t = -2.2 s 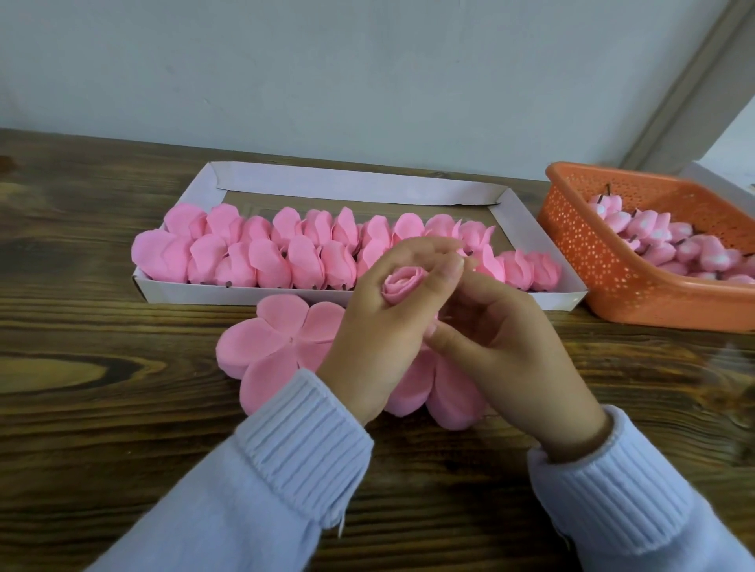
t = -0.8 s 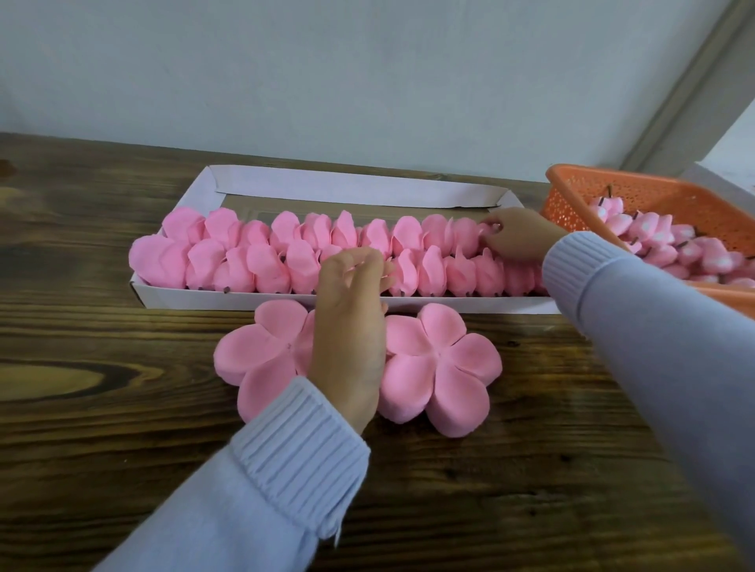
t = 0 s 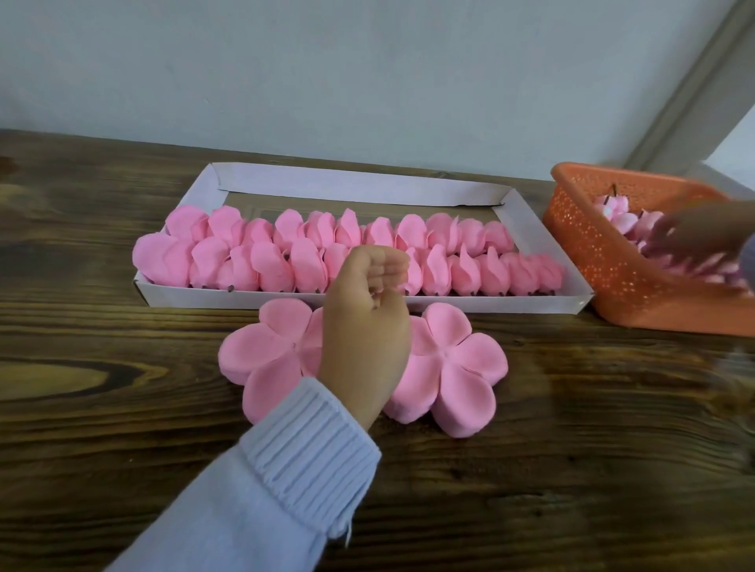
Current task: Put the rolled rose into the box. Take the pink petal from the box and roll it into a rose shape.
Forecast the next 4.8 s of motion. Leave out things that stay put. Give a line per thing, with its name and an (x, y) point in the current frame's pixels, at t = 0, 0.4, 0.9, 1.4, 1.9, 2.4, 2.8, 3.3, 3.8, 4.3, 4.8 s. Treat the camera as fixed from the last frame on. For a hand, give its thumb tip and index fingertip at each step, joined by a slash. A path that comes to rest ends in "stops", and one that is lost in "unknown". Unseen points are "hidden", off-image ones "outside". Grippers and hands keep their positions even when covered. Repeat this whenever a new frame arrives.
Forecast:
pink rosebud core with stem: hidden hidden hidden hidden (528, 256) (522, 255) (522, 256) (528, 258) (512, 269) (492, 278) (491, 288)
pink five-petal sheet: (445, 359) (445, 359) (445, 359) (445, 359) (445, 359) (445, 359) (445, 359) (445, 358) (461, 318) (448, 319) (428, 301)

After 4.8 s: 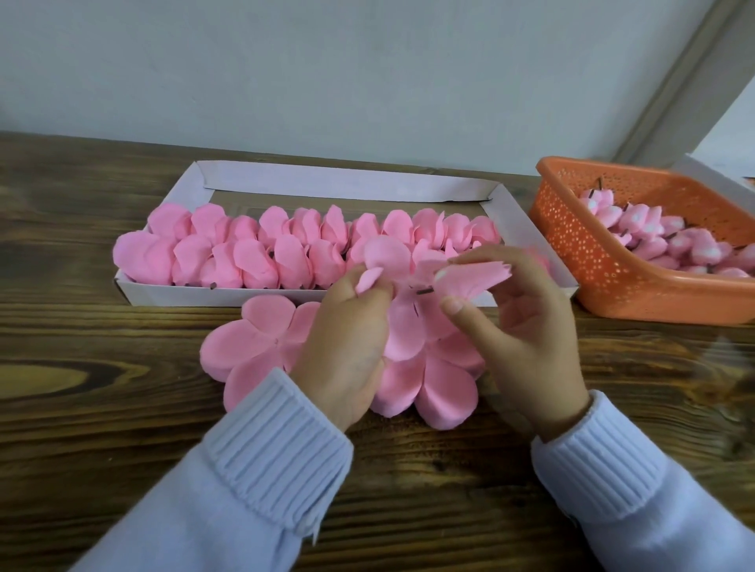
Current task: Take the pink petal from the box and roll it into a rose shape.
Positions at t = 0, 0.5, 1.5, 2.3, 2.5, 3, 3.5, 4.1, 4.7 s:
pink rosebud core with stem: (470, 280) (468, 277) (421, 303) (422, 317) (426, 324) (418, 285) (440, 282) (454, 272) (448, 272)
pink five-petal sheet: (410, 295) (420, 294) (444, 313) (455, 329) (454, 333) (450, 311) (463, 303) (466, 299) (454, 308)
left hand: (387, 281)/(409, 269) (405, 283)/(438, 275) (463, 308)/(469, 304) (458, 338)/(441, 256) (460, 341)/(466, 283) (445, 303)/(466, 293) (475, 295)/(470, 278) (498, 292)/(489, 271) (489, 280)/(481, 279)
right hand: (444, 293)/(460, 254) (444, 290)/(456, 257) (419, 326)/(415, 285) (448, 296)/(454, 290) (439, 299)/(442, 289) (464, 289)/(465, 241) (450, 302)/(469, 232) (466, 288)/(449, 268) (457, 289)/(418, 276)

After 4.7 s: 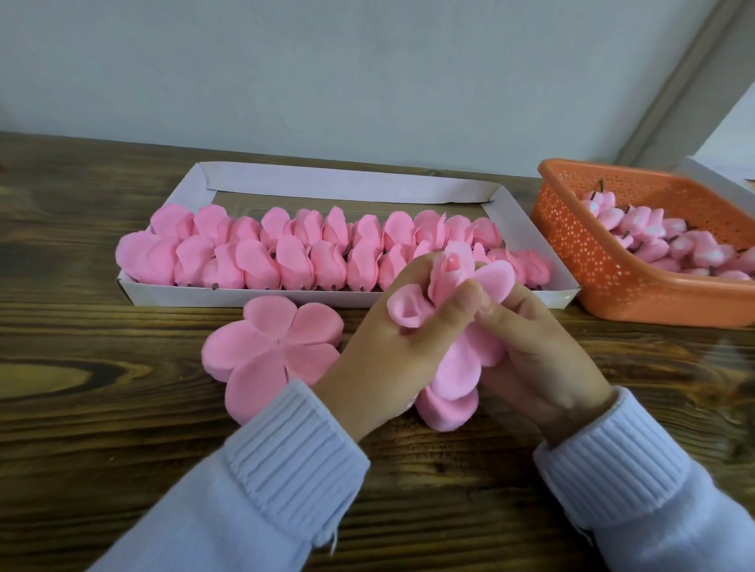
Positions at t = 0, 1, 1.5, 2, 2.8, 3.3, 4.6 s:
pink rosebud core with stem: (449, 274) (400, 284) (405, 286) (428, 309) (377, 271) (401, 283) (362, 265)
pink five-petal sheet: (455, 309) (425, 306) (432, 306) (444, 312) (416, 309) (438, 304) (392, 287)
left hand: (490, 282)/(483, 281) (452, 259)/(459, 242) (448, 270)/(473, 263) (486, 303)/(497, 293) (426, 236)/(454, 290) (455, 260)/(473, 287) (401, 229)/(427, 268)
right hand: (458, 290)/(420, 277) (449, 296)/(458, 292) (460, 283)/(459, 286) (467, 284)/(462, 293) (446, 311)/(442, 257) (441, 304)/(454, 290) (432, 305)/(445, 308)

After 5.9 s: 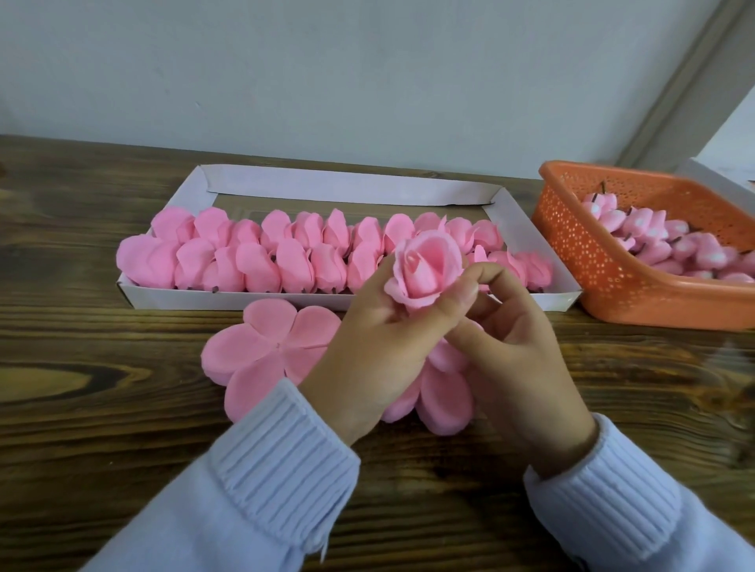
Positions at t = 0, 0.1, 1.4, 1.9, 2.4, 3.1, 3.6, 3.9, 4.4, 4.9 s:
pink rosebud core with stem: (420, 271) (421, 272) (427, 284) (434, 295) (429, 311) (408, 293) (421, 313) (440, 335) (445, 330) (450, 349)
pink five-petal sheet: (427, 274) (429, 274) (443, 298) (446, 307) (436, 320) (421, 297) (433, 312) (447, 333) (452, 326) (456, 345)
left hand: (464, 284)/(466, 281) (466, 285)/(468, 278) (478, 301)/(470, 286) (501, 353)/(485, 320) (484, 350)/(477, 322) (496, 312)/(489, 307) (500, 328)/(482, 309) (508, 353)/(495, 313) (513, 353)/(497, 282) (503, 366)/(506, 313)
right hand: (435, 319)/(446, 285) (440, 317)/(452, 282) (473, 285)/(508, 272) (514, 280)/(510, 264) (464, 305)/(428, 284) (440, 307)/(398, 304) (430, 299)/(385, 295) (446, 316)/(409, 303) (432, 308)/(408, 312) (460, 327)/(424, 323)

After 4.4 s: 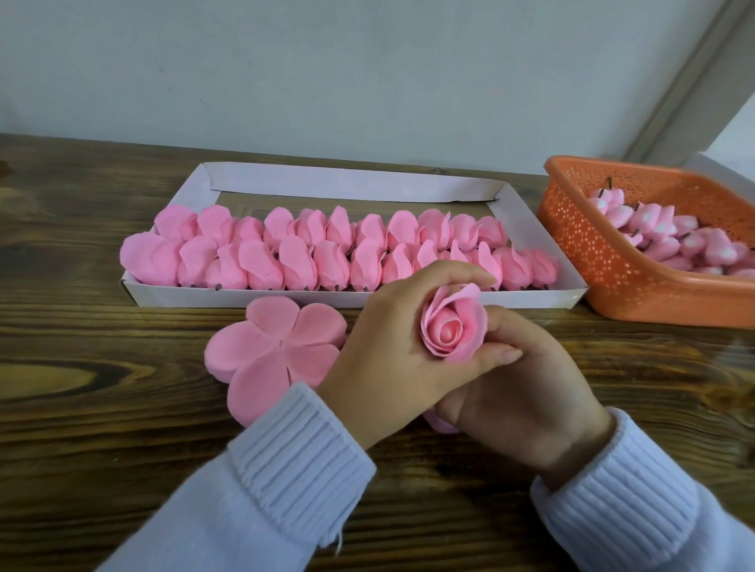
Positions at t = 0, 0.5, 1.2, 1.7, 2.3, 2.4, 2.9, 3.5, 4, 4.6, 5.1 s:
pink rosebud core with stem: (448, 327) (454, 346) (380, 281) (391, 281) (404, 289) (404, 290) (403, 293) (398, 295) (345, 249) (300, 284) (279, 301)
pink five-petal sheet: (455, 323) (460, 343) (390, 281) (409, 301) (411, 295) (412, 296) (412, 297) (406, 300) (351, 252) (302, 287) (279, 303)
left hand: (518, 351)/(502, 279) (508, 364)/(511, 310) (456, 265)/(445, 288) (452, 243)/(449, 265) (482, 281)/(510, 295) (482, 280)/(508, 299) (485, 285)/(498, 293) (490, 288)/(500, 315) (423, 211)/(425, 284) (266, 281)/(256, 297) (294, 280)/(267, 292)
right hand: (435, 305)/(411, 309) (464, 324)/(427, 320) (427, 312)/(416, 335) (421, 328)/(396, 292) (434, 303)/(417, 346) (442, 308)/(406, 335) (434, 312)/(387, 304) (433, 315)/(403, 310) (462, 292)/(417, 279) (452, 302)/(436, 296) (448, 309)/(432, 303)

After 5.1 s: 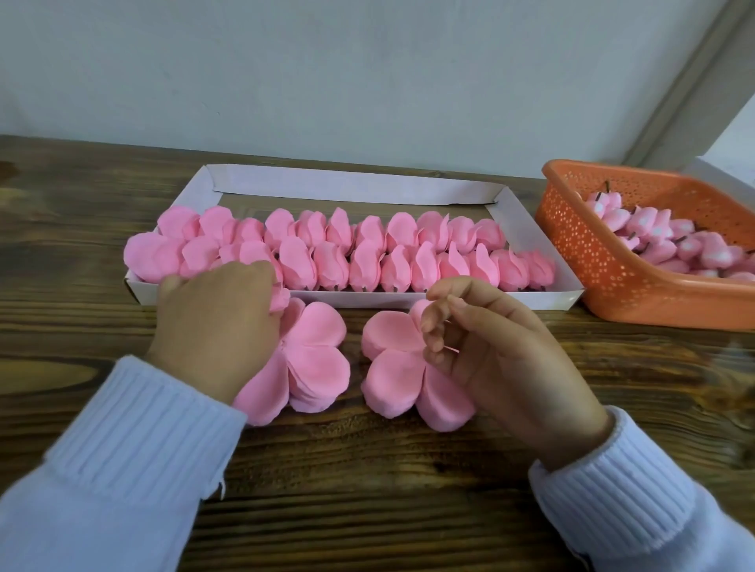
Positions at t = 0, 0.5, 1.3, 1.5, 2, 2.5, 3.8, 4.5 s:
pink rosebud core with stem: (278, 300) (262, 286) (267, 296) (265, 295) (248, 245) (366, 230) (323, 275) (236, 270)
pink five-petal sheet: (278, 302) (262, 288) (267, 298) (265, 297) (246, 252) (362, 238) (321, 279) (234, 274)
pink five-petal sheet: (283, 346) (274, 343) (277, 344) (277, 344) (302, 318) (412, 304) (415, 313) (427, 307)
pink five-petal sheet: hidden hidden hidden hidden hidden hidden (364, 326) (321, 315)
left hand: (294, 279)/(267, 291) (238, 288)/(257, 277) (265, 300)/(270, 284) (258, 298)/(267, 283) (295, 249)/(304, 232) (411, 238)/(425, 226) (378, 300)/(384, 278) (290, 298)/(281, 299)
right hand: (444, 308)/(428, 302) (443, 310)/(424, 303) (442, 310)/(422, 304) (441, 311)/(422, 304) (447, 304)/(434, 292) (438, 297)/(436, 297) (477, 273)/(466, 301) (498, 266)/(478, 294)

